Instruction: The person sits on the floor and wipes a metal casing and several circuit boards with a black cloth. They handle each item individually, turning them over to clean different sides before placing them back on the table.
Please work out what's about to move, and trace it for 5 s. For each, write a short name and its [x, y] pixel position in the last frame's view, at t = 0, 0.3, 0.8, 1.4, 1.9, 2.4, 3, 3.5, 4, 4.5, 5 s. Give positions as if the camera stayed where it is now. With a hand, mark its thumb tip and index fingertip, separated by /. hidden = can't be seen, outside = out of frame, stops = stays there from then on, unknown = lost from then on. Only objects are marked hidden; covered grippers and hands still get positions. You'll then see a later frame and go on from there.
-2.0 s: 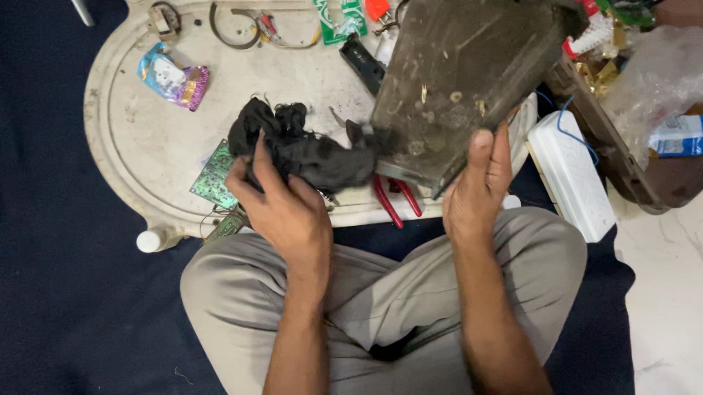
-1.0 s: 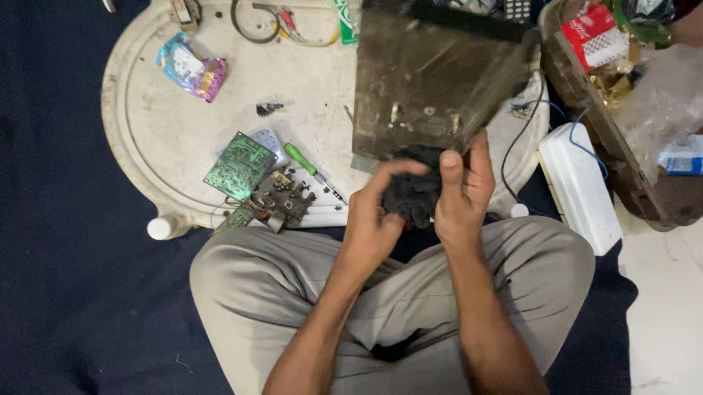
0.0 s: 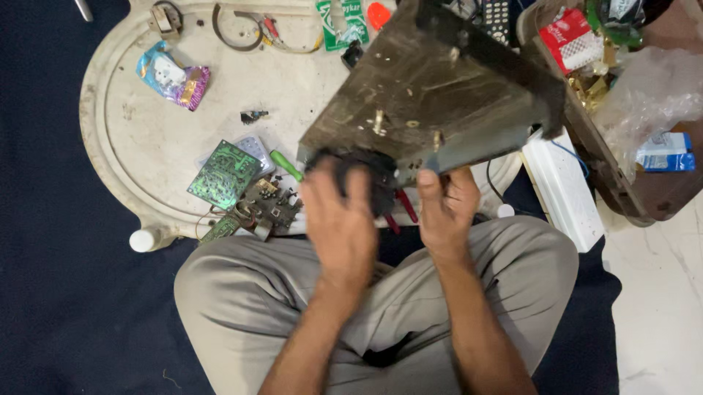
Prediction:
black cloth: [357, 178] [298, 161] [409, 183] [394, 184] [389, 194] [402, 156] [280, 168] [243, 181] [281, 155] [354, 153] [349, 153]
dark metal casing base: [434, 93] [477, 89] [459, 95] [416, 96] [404, 95] [334, 136] [331, 147] [331, 164] [351, 148] [338, 142] [349, 147]
left hand: [353, 189]/[341, 165] [297, 198]/[258, 151] [404, 224]/[405, 173] [380, 213]/[386, 173] [373, 231]/[386, 189] [388, 186]/[366, 131] [276, 189]/[276, 168] [218, 218]/[223, 186] [292, 183]/[233, 153] [353, 156]/[342, 130] [350, 170]/[361, 132]
right hand: [424, 170]/[425, 164] [478, 156]/[471, 128] [473, 147]/[450, 145] [431, 157]/[431, 132] [424, 152]/[430, 125] [391, 192]/[404, 155] [375, 188]/[388, 146] [375, 174]/[384, 133] [390, 168]/[404, 130] [380, 172]/[391, 127] [387, 177]/[395, 130]

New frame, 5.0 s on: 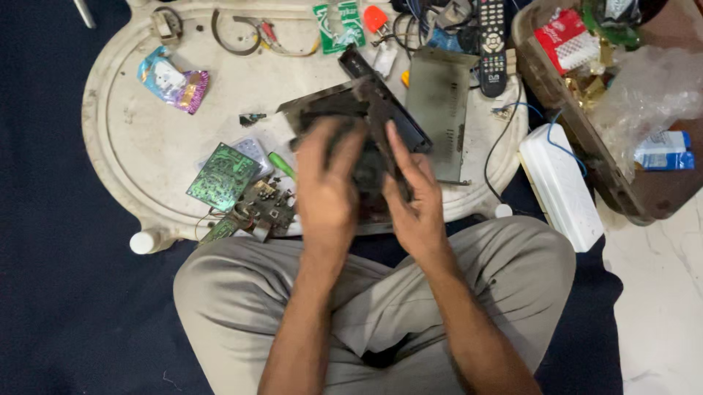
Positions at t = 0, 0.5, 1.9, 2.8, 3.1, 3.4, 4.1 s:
black cloth: [346, 154] [271, 167] [374, 169] [371, 171] [357, 161] [364, 182] [394, 168]
dark metal casing base: [346, 148] [376, 147] [357, 150] [343, 171] [329, 172] [342, 175] [356, 156]
left hand: [348, 170]/[358, 133] [263, 181]/[249, 152] [361, 193]/[375, 142] [374, 176]/[369, 138] [354, 170]/[345, 125] [353, 189]/[361, 145] [387, 204]/[382, 163]
right hand: [385, 178]/[391, 131] [415, 156]/[431, 118] [393, 168]/[407, 123] [378, 177]/[376, 155] [373, 185]/[373, 150] [378, 186]/[380, 141] [395, 173]/[402, 137]

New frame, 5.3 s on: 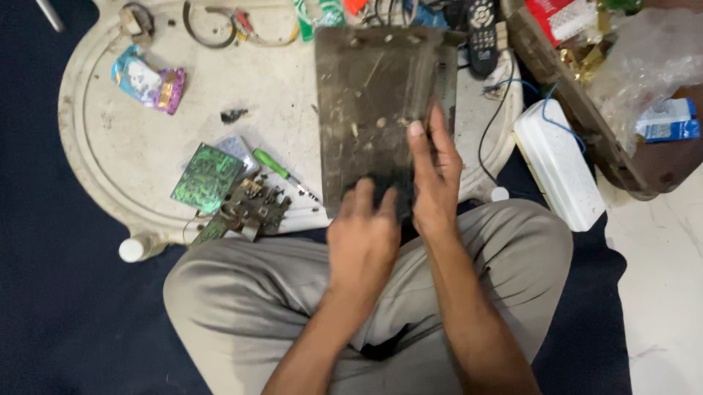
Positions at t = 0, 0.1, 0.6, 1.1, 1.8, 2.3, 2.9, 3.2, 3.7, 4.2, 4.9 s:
black cloth: [379, 197] [377, 187] [377, 179] [369, 177] [363, 171] [346, 174] [376, 176] [304, 176] [331, 176] [340, 164] [276, 194]
dark metal casing base: [376, 121] [365, 122] [364, 120] [352, 136] [357, 137] [360, 138] [372, 118] [379, 121] [366, 130] [348, 144] [329, 163]
left hand: [388, 209]/[388, 177] [383, 213]/[375, 179] [378, 209]/[374, 172] [366, 208]/[362, 174] [380, 208]/[382, 176] [347, 194]/[346, 171] [361, 205]/[365, 184] [317, 205]/[316, 186] [315, 205]/[306, 163] [328, 198]/[326, 155] [232, 183]/[246, 168]
right hand: [414, 129]/[425, 96] [404, 130]/[419, 94] [403, 128]/[414, 91] [389, 136]/[387, 110] [393, 131]/[396, 104] [395, 132]/[402, 107] [410, 122]/[413, 96] [410, 126]/[420, 99] [399, 132]/[410, 105] [383, 138]/[394, 99] [370, 148]/[373, 113]

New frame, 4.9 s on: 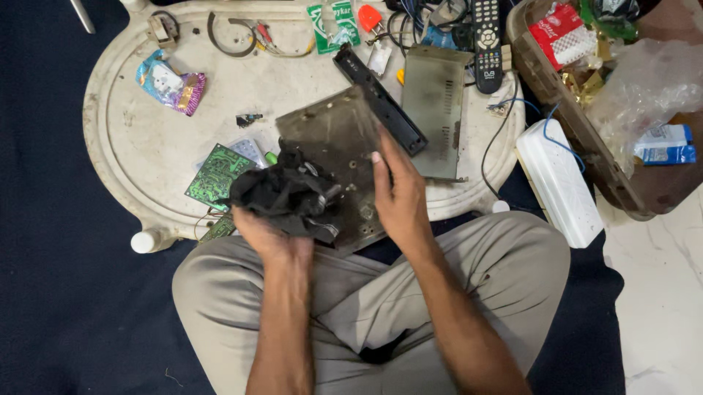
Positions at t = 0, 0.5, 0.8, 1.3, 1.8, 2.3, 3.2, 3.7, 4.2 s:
black cloth: [286, 197] [248, 217] [249, 229] [325, 146] [323, 148] [341, 156] [328, 153] [288, 181] [325, 183]
dark metal casing base: [338, 170] [339, 163] [364, 151] [338, 159] [331, 154] [338, 153] [328, 159] [318, 156] [322, 146]
left hand: [244, 185]/[259, 172] [220, 179]/[241, 159] [236, 184]/[251, 168] [324, 165]/[301, 139] [324, 179]/[301, 126] [329, 182]/[326, 120] [329, 174]/[310, 124] [307, 184]/[271, 145] [325, 192]/[338, 160]
right hand: [377, 158]/[382, 124] [369, 160]/[376, 126] [397, 145]/[410, 113] [376, 170]/[384, 125] [368, 173]/[373, 125] [381, 167]/[389, 119] [367, 172]/[372, 128] [347, 187]/[367, 132] [339, 194]/[360, 136]

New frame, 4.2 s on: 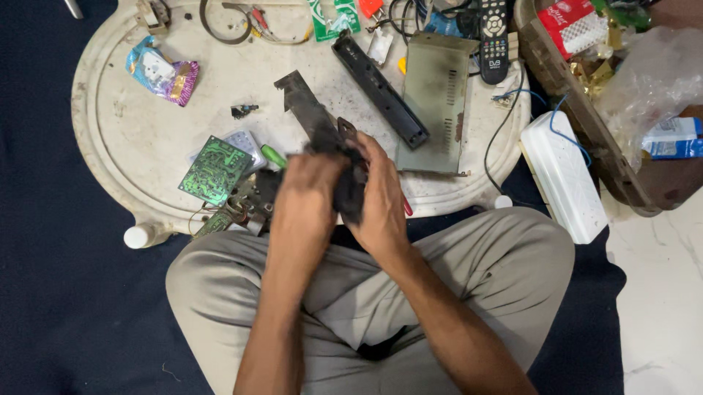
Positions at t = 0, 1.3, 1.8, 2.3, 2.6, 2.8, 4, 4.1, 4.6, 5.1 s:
black cloth: [327, 181] [342, 178] [363, 187] [379, 209] [343, 170] [325, 177] [302, 279] [301, 287] [395, 299] [338, 230]
dark metal casing base: [324, 143] [321, 149] [369, 167] [368, 177] [372, 175] [376, 179] [426, 224] [439, 224] [380, 199] [388, 233]
left hand: [327, 190]/[341, 158] [343, 209]/[343, 153] [371, 230]/[394, 177] [397, 250]/[422, 206] [373, 236]/[394, 185] [353, 215]/[378, 168] [383, 294]/[386, 256] [372, 303]/[370, 256] [422, 295]/[422, 245] [336, 228]/[319, 188]
right hand: [341, 192]/[363, 133] [372, 203]/[371, 155] [416, 194]/[441, 178] [427, 208]/[455, 178] [422, 206]/[450, 187] [418, 210]/[459, 200] [529, 202]/[517, 197] [534, 224]/[531, 209] [453, 203]/[451, 189] [399, 304]/[439, 192]

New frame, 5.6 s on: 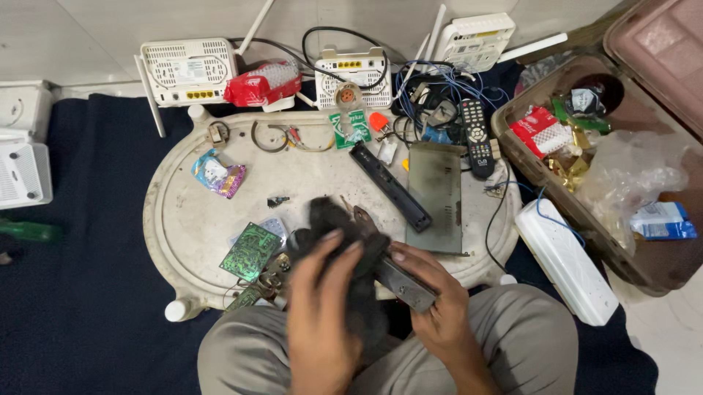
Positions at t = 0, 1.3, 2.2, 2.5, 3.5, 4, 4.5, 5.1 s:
black cloth: [346, 269] [389, 285] [346, 290] [379, 271] [378, 256] [404, 243] [419, 289] [336, 282]
dark metal casing base: [384, 272] [373, 240] [393, 218] [400, 222] [404, 219] [393, 223] [402, 222] [393, 232]
left hand: [343, 299]/[335, 255] [420, 302]/[424, 260] [368, 328]/[369, 288] [389, 298]/[389, 247] [363, 296]/[359, 237] [391, 279]/[388, 216] [414, 294]/[423, 256] [311, 270]/[290, 253]
right hand: [400, 282]/[400, 255] [430, 238]/[424, 215] [471, 227]/[472, 203] [471, 233]/[476, 200] [477, 226]/[485, 195] [451, 233]/[451, 203] [464, 229]/[469, 197] [452, 228]/[453, 196]

